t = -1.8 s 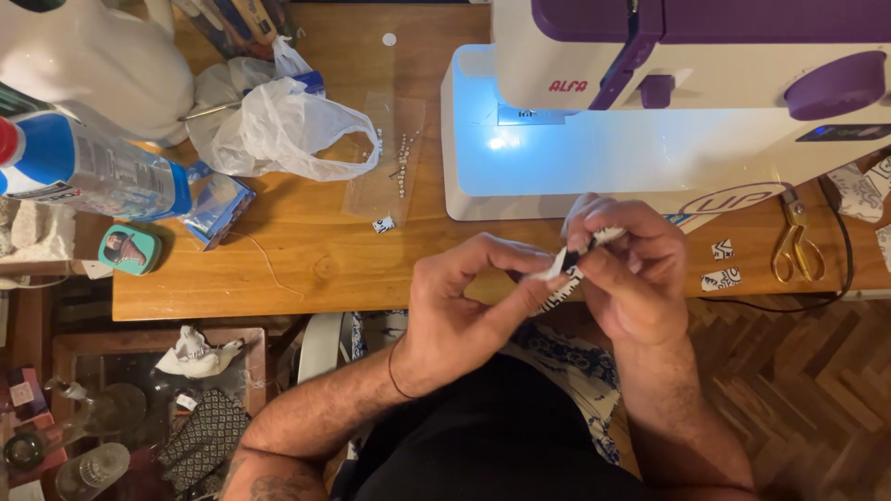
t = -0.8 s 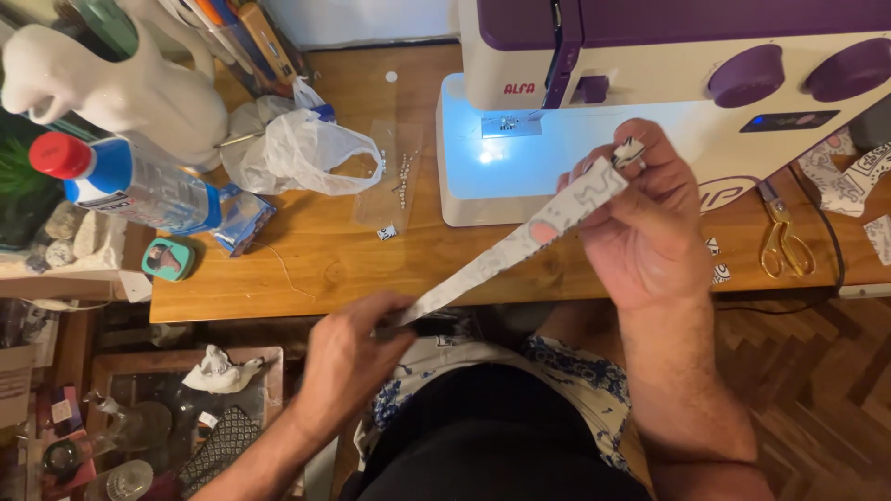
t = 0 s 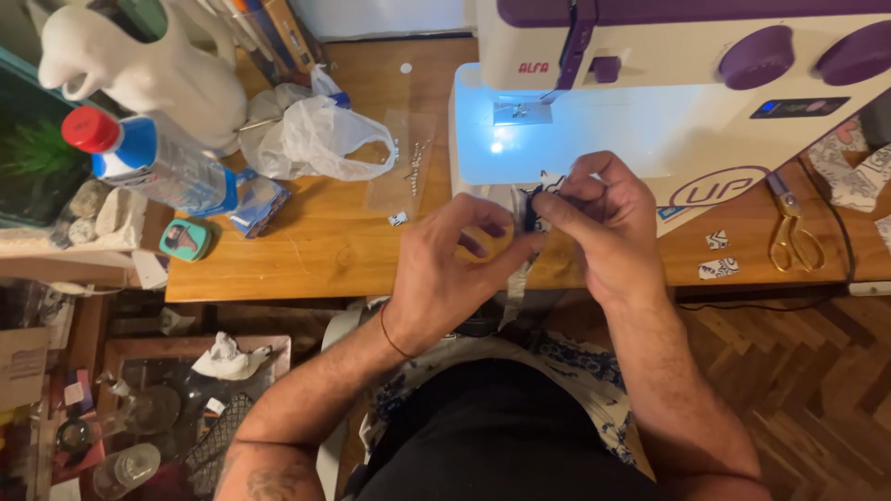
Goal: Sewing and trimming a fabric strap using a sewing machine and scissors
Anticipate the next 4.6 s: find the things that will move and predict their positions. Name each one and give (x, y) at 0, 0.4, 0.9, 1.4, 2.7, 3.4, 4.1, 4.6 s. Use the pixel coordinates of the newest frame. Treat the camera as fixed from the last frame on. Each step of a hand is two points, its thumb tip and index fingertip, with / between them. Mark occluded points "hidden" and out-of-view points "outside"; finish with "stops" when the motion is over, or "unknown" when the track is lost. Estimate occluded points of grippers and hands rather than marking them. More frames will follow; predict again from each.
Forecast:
black and white patterned fabric strap: (518, 271) (525, 268) (531, 271) (542, 276) (540, 259) (533, 258) (542, 263) (584, 273)
left hand: (538, 247)/(506, 225) (508, 228)/(491, 207) (525, 226)/(515, 220) (533, 229)/(506, 217) (540, 247)/(507, 218) (538, 233)/(502, 201) (544, 235)/(522, 210) (578, 290)/(582, 259)
right hand: (537, 204)/(572, 187) (544, 206)/(573, 182) (554, 215)/(582, 197) (558, 224)/(592, 205) (557, 196)/(589, 180) (549, 195)/(582, 183) (550, 205)/(559, 169) (658, 200)/(669, 184)

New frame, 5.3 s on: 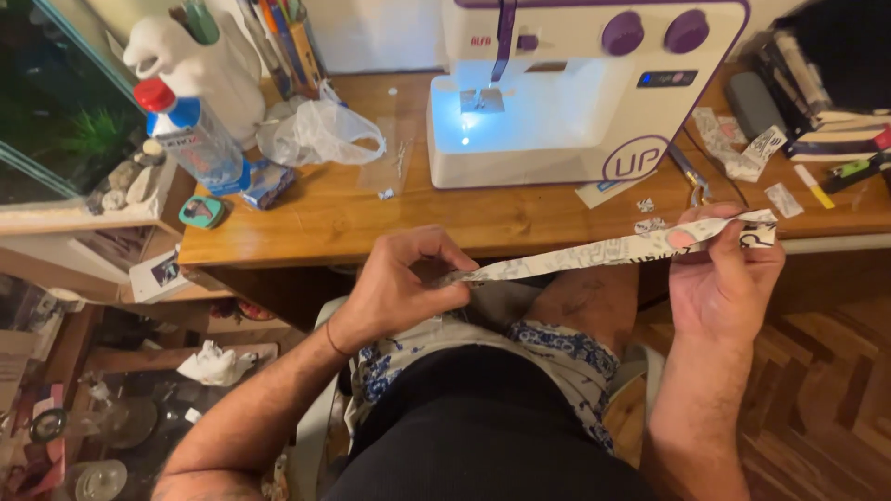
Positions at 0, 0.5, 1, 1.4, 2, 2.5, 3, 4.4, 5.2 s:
black and white patterned fabric strap: (574, 259) (545, 266) (532, 327) (542, 316) (486, 304) (472, 297) (453, 279) (444, 250) (477, 259)
left hand: (462, 283)/(467, 273) (400, 281)/(406, 271) (396, 318)/(405, 313) (427, 310)/(432, 303) (479, 297)/(474, 295) (435, 295)/(441, 290) (381, 275)/(385, 270) (438, 220)/(462, 173) (474, 193)/(474, 186)
right hand: (726, 224)/(716, 216) (709, 253)/(717, 240) (789, 314)/(775, 338) (689, 310)/(674, 306) (493, 294)/(485, 291) (506, 288)/(495, 289) (526, 285)/(518, 279) (453, 238)/(452, 219) (474, 218)/(484, 210)

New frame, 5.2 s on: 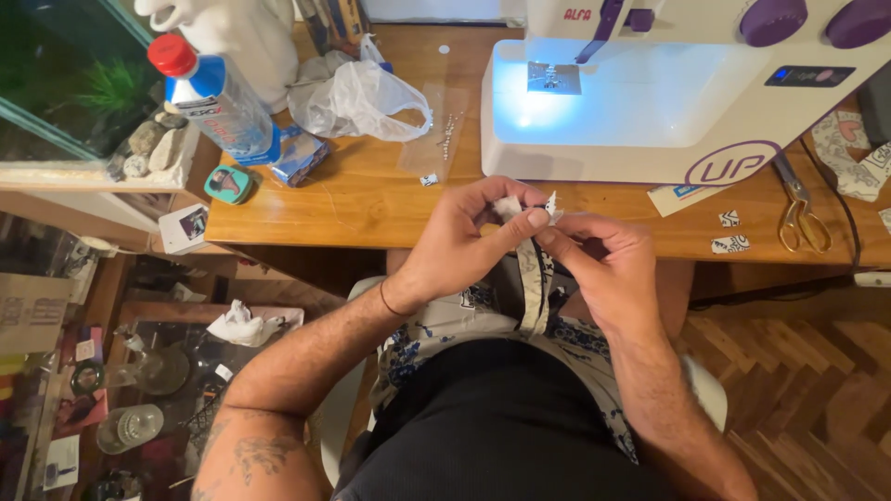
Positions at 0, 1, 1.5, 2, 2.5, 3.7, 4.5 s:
black and white patterned fabric strap: (535, 285) (537, 215) (528, 190) (535, 179) (532, 163) (541, 161) (548, 164)
left hand: (545, 217)/(543, 204) (539, 124)/(532, 136) (547, 100)/(536, 102) (542, 96)/(519, 93) (563, 169)/(546, 101) (552, 194)/(540, 111) (556, 200)/(543, 115)
right hand: (533, 232)/(547, 222) (538, 176)/(540, 171) (543, 142)/(552, 134) (544, 136)/(541, 125) (541, 150)/(545, 140) (560, 142)/(570, 151) (559, 133)/(563, 133)

